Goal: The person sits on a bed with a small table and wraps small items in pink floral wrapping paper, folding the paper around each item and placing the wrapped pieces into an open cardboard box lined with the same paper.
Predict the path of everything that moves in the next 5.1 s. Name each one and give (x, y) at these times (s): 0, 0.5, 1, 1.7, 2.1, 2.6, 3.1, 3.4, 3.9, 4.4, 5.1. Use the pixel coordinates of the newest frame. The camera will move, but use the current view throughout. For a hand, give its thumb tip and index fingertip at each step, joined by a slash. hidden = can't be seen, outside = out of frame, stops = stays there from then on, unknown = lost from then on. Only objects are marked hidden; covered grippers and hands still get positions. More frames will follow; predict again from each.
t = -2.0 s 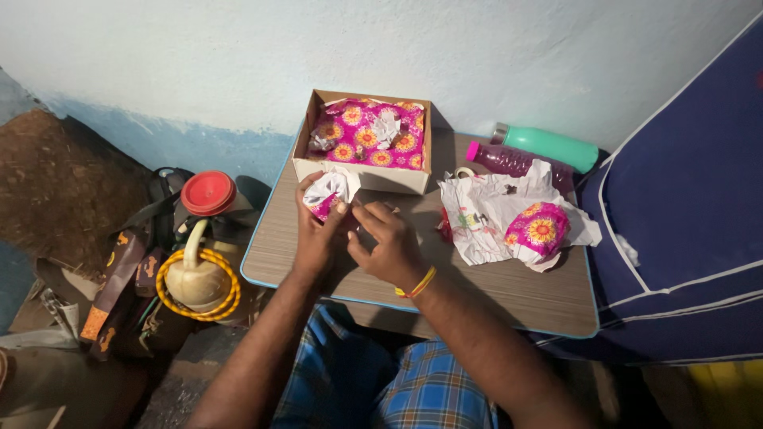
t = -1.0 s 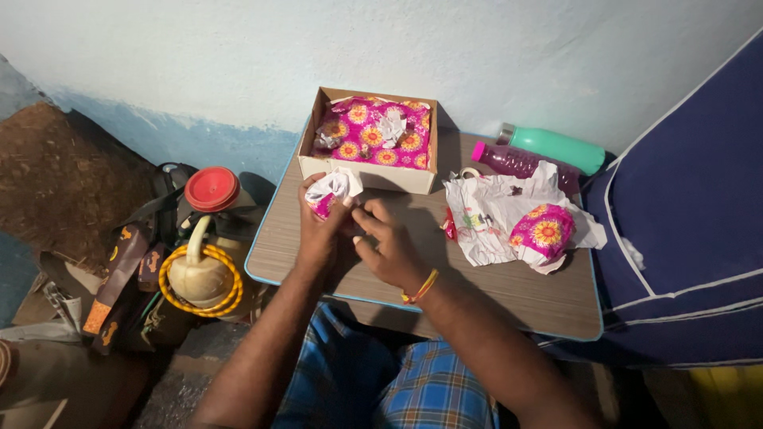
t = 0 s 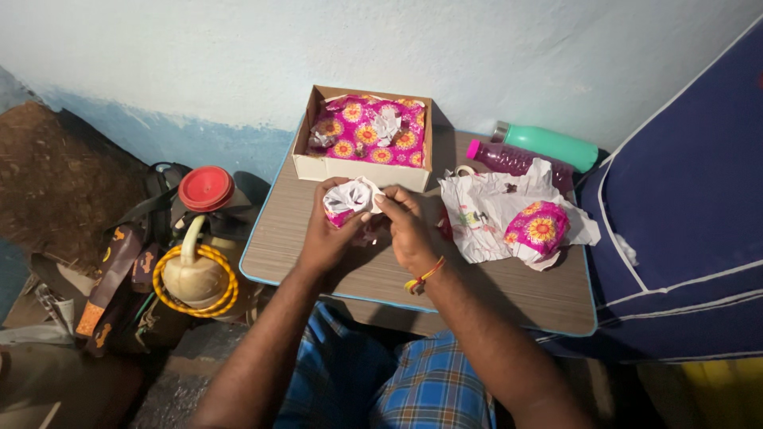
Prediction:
small item wrapped in pink floral paper: (352, 205) (345, 209) (328, 204) (318, 198) (301, 189) (304, 190) (310, 189) (312, 185) (311, 188) stops
left hand: (368, 217)/(346, 182) (364, 224)/(346, 186) (347, 217)/(325, 179) (338, 218)/(312, 169) (318, 212)/(293, 153) (323, 211)/(295, 162) (325, 196)/(301, 163) (328, 194)/(307, 161) (324, 189)/(302, 166) (331, 197)/(301, 169) (313, 194)/(296, 160)
right hand: (381, 198)/(377, 202) (390, 198)/(394, 198) (381, 197)/(380, 188) (362, 194)/(360, 172) (338, 172)/(336, 166) (340, 209)/(340, 169) (352, 196)/(352, 191) (343, 204)/(343, 191) (345, 208)/(334, 194) (342, 219)/(337, 217) (350, 204)/(335, 195)

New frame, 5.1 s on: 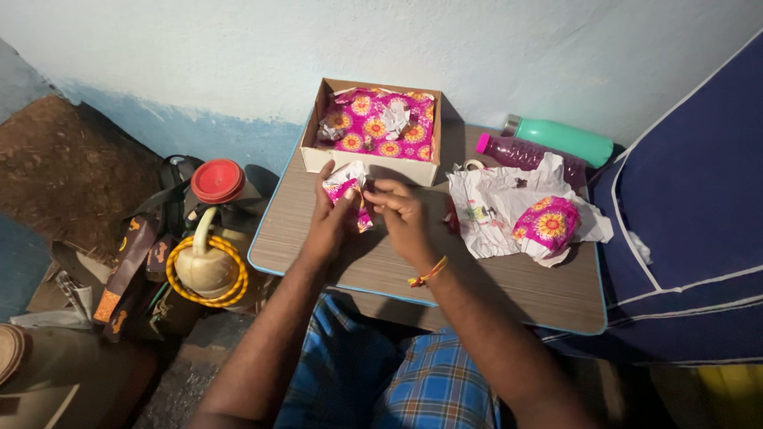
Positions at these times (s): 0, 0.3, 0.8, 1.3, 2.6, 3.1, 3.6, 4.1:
small item wrapped in pink floral paper: (348, 192) (349, 195) (349, 194) (346, 195) (365, 215) (375, 206) (381, 203) (386, 196)
left hand: (350, 193)/(334, 163) (361, 198)/(342, 170) (369, 205)/(340, 174) (365, 205)/(338, 172) (375, 230)/(354, 183) (368, 220)/(343, 177) (370, 210)/(356, 201) (364, 205)/(360, 204)
right hand: (379, 202)/(367, 194) (380, 203)/(368, 197) (381, 206)/(365, 199) (381, 212)/(365, 203) (368, 212)/(370, 195) (380, 198)/(383, 184) (380, 195)/(390, 181) (379, 190)/(392, 178)

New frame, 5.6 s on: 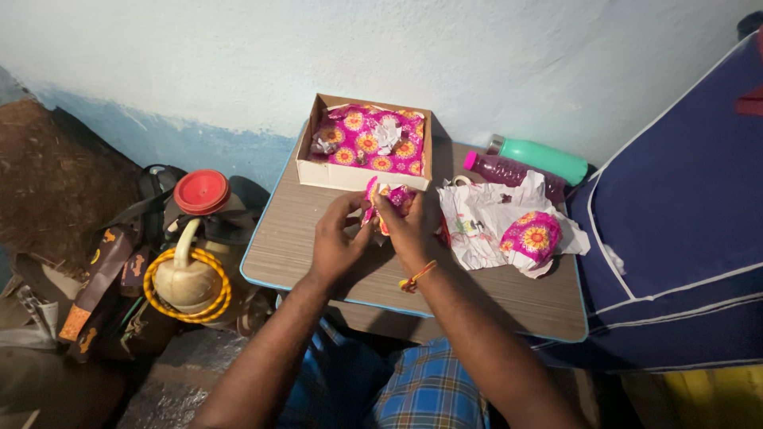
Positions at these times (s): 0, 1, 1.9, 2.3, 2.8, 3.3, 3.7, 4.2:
left hand: (373, 219)/(365, 196) (366, 210)/(363, 209) (376, 219)/(371, 191) (376, 222)/(375, 190) (377, 224)/(376, 194) (382, 222)/(381, 191) (380, 223)/(381, 193) (377, 228)/(386, 202)
right hand: (380, 198)/(394, 182) (382, 206)/(396, 184) (390, 201)/(394, 189) (392, 203)/(393, 196) (397, 203)/(399, 201) (397, 203)/(400, 199) (402, 209)/(413, 173) (401, 217)/(399, 189)

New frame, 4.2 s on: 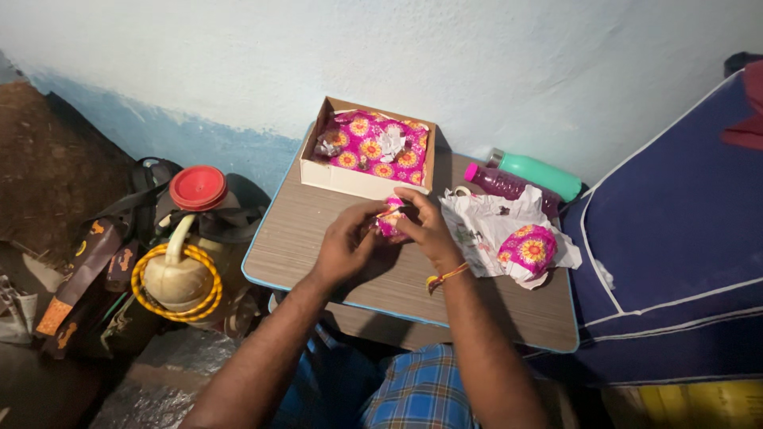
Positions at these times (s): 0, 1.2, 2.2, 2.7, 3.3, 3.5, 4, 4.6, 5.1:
small item wrapped in pink floral paper: (391, 220) (379, 229) (382, 222) (382, 224) (377, 224) (373, 223) (369, 221) (373, 218) (376, 219)
left hand: (372, 232)/(383, 206) (369, 229)/(374, 213) (367, 228)/(375, 226) (360, 227)/(374, 226) (377, 233)/(371, 225) (375, 234)/(355, 197) (374, 230)/(368, 210) stops
right hand: (396, 222)/(395, 194) (390, 230)/(384, 207) (391, 231)/(392, 226) (391, 232)/(392, 227) (388, 232)/(388, 229) (389, 231)/(389, 228) (399, 234)/(390, 205) (486, 202)/(503, 180) (513, 220)/(531, 200)

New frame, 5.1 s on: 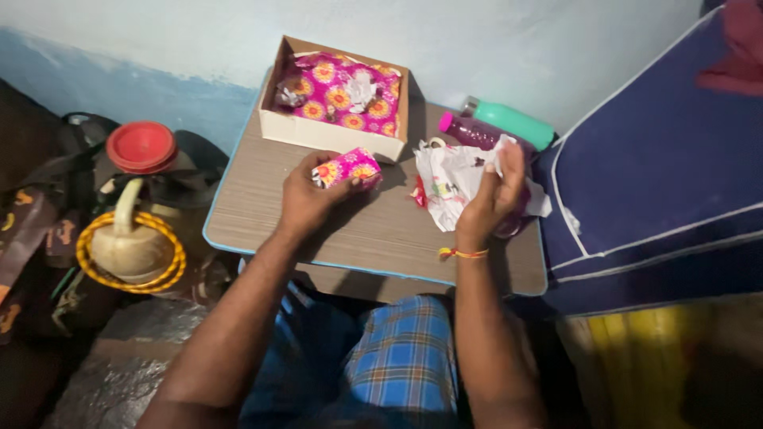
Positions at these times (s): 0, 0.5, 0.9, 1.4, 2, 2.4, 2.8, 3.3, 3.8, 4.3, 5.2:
small item wrapped in pink floral paper: (348, 172) (349, 169) (353, 169) (350, 171) (337, 160) (323, 155) (329, 163) (356, 167) (366, 170) (364, 166) (375, 172)
small red tangle of rubber bands: (420, 192) (420, 192) (420, 192) (425, 186) (400, 199) (371, 201) (371, 201) (371, 201) (371, 201) hidden hidden
left hand: (352, 182)/(338, 162) (356, 182)/(338, 162) (358, 180)/(342, 159) (355, 182)/(341, 162) (340, 167)/(331, 152) (321, 156)/(319, 155) (320, 162)/(327, 160) (345, 156)/(360, 159) (357, 160)/(371, 163) (355, 157)/(364, 155) (374, 175)/(370, 177)
right hand: (491, 167)/(509, 145) (449, 189)/(447, 181) (447, 196)/(445, 194) (458, 182)/(452, 186) (435, 177)/(427, 180) (398, 178)/(391, 150) (403, 184)/(397, 177) (396, 194)/(400, 189) (390, 194)/(395, 187) (413, 175)/(409, 176) (621, 199)/(617, 192)

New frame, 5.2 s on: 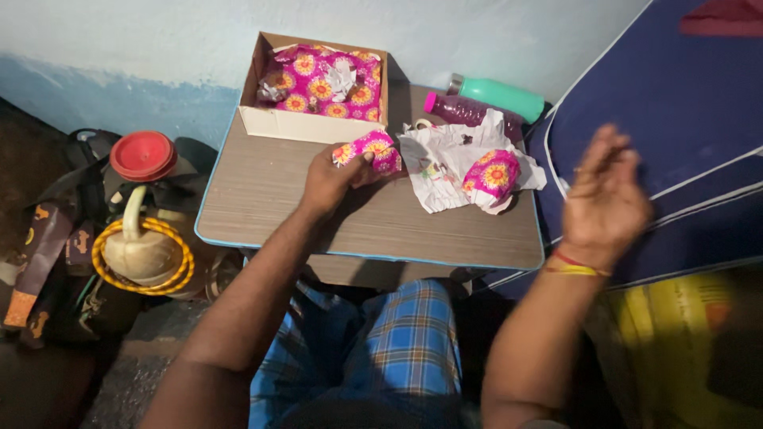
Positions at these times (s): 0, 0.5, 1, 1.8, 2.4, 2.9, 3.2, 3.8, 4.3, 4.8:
small item wrapped in pink floral paper: (368, 155) (369, 153) (368, 154) (367, 148) (372, 151) (367, 152) (365, 144) (357, 143) (361, 147) (368, 153)
left hand: (366, 157)/(364, 161) (369, 157)/(365, 158) (366, 157)/(364, 153) (368, 152)/(367, 144) (382, 164)/(364, 139) (383, 163)/(363, 138) (373, 153)/(348, 134) (366, 152)/(341, 134) (369, 156)/(348, 139) (376, 164)/(357, 140)

